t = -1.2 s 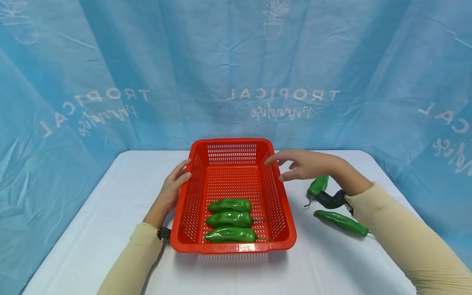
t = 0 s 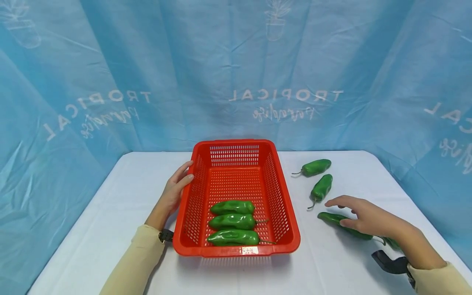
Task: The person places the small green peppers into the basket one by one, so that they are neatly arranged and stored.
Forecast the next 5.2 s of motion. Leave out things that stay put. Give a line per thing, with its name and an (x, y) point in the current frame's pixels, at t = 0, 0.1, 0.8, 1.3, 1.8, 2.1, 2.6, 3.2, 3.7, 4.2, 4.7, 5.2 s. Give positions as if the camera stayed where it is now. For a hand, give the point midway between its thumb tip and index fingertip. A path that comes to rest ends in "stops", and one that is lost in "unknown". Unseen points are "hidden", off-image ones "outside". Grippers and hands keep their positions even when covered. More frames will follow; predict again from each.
long green pepper: (345, 225) (345, 225) (345, 226) (346, 225) (345, 224) (346, 223) (348, 217) (337, 201) (320, 199) (304, 189) (286, 179) (267, 176)
right hand: (333, 216) (333, 217) (335, 224) (335, 220) (337, 226) (339, 224) (339, 217) (330, 201) (315, 200) (299, 191) (281, 182) (263, 181)

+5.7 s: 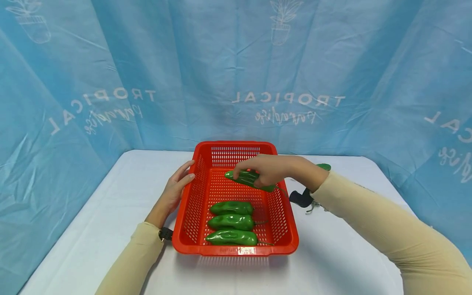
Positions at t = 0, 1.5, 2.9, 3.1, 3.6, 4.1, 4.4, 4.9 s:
long green pepper: (251, 179) (230, 188) (231, 195) stops
right hand: (248, 183) (226, 188) (227, 196) (227, 196) (227, 197) (234, 192) (245, 191) (285, 191)

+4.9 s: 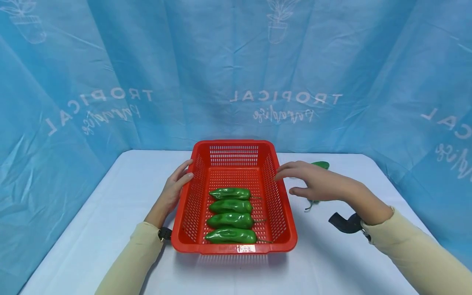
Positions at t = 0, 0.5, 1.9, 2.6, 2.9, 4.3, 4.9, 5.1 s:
long green pepper: (380, 228) (380, 228) (375, 224) (376, 222) (376, 216) (345, 171) (318, 158) (311, 156)
right hand: (284, 189) (320, 193) (368, 221) (368, 223) (369, 217) (341, 174) (314, 161) (307, 159)

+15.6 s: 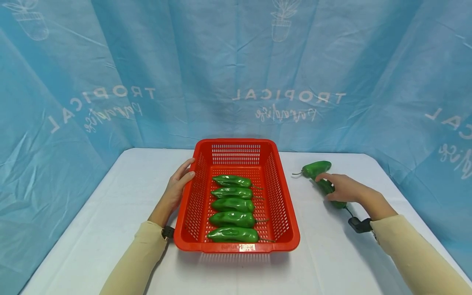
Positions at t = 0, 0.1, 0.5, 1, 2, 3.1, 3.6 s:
green pepper: (330, 191) (330, 190) (334, 189) (338, 184) (310, 171) (265, 159) (243, 161)
right hand: (321, 191) (321, 191) (326, 189) (332, 183) (305, 173) (260, 160) (239, 162)

